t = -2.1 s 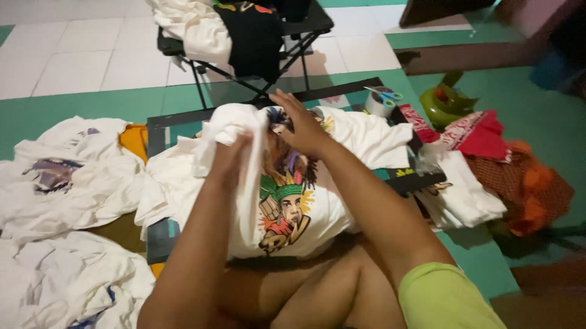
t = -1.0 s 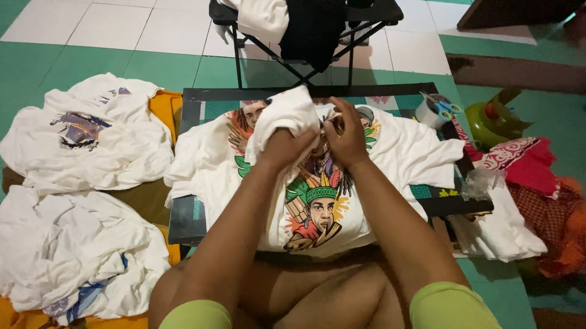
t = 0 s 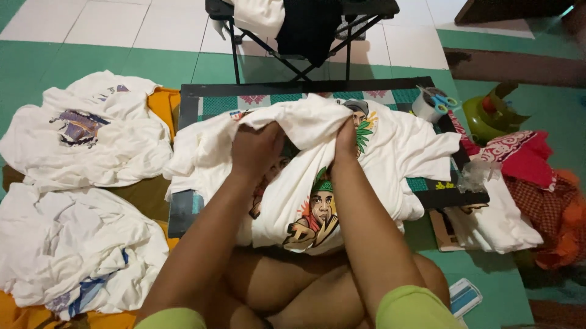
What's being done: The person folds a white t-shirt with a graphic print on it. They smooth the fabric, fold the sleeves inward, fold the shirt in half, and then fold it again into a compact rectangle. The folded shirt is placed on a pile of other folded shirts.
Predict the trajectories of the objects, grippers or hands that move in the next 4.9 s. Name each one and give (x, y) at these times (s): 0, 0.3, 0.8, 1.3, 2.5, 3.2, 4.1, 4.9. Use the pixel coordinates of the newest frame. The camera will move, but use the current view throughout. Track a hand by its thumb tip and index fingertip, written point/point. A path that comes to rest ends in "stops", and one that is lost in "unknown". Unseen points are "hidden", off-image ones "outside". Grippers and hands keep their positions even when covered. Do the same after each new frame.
white t-shirt with four-face graphic print: (298, 169) (295, 169) (294, 167) (296, 167) (312, 171) (314, 161) (347, 149) (322, 185)
left hand: (281, 128)/(274, 133) (258, 115)/(254, 117) (265, 122)/(263, 114) (268, 93)/(268, 125) (307, 121)/(301, 116) (312, 145)/(306, 131) (302, 119)/(301, 123) (301, 151)/(296, 148)
right hand: (336, 112)/(327, 112) (314, 114)/(311, 114) (315, 119)/(318, 109) (318, 119)/(321, 107) (317, 143)/(319, 113) (325, 121)/(322, 103) (420, 78)/(420, 61) (299, 200)/(286, 170)

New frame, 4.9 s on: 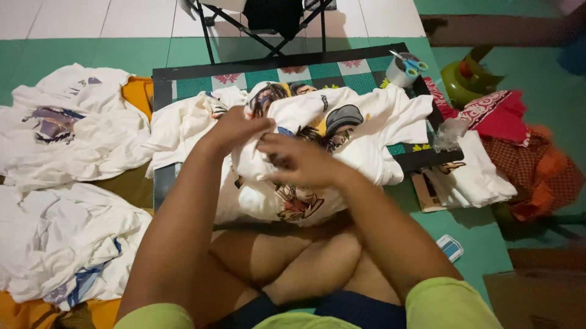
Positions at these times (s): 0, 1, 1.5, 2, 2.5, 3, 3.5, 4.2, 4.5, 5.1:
white t-shirt with four-face graphic print: (298, 155) (290, 150) (288, 148) (288, 149) (293, 151) (285, 154) (288, 158) (277, 148) (277, 149) (282, 148)
left hand: (273, 123)/(270, 122) (215, 71)/(213, 65) (272, 155)/(243, 176) (210, 145)/(211, 149) (223, 160)/(226, 162) (192, 160)/(186, 170) (267, 125)/(245, 94) (200, 82)/(194, 92) (208, 92)/(198, 84) (265, 144)/(236, 118)
right hand: (275, 171)/(260, 143) (318, 97)/(318, 90) (322, 72)/(330, 43) (334, 164)/(340, 159) (377, 146)/(378, 146) (381, 146)/(385, 144) (342, 115)/(356, 90) (315, 71)/(316, 72) (310, 79)/(309, 69) (305, 147)/(316, 114)

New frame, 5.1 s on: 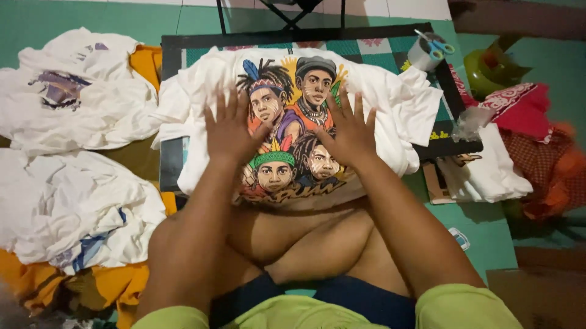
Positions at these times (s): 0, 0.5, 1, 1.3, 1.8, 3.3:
left hand: (273, 123)/(245, 93) (257, 128)/(235, 102) (250, 128)/(219, 107) (296, 132)/(286, 97) (281, 131)/(265, 98) (278, 127)/(261, 96)
right hand: (314, 129)/(328, 94) (314, 131)/(331, 98) (313, 134)/(332, 99) (312, 126)/(324, 91) (293, 123)/(304, 89) (427, 53)/(425, 37)

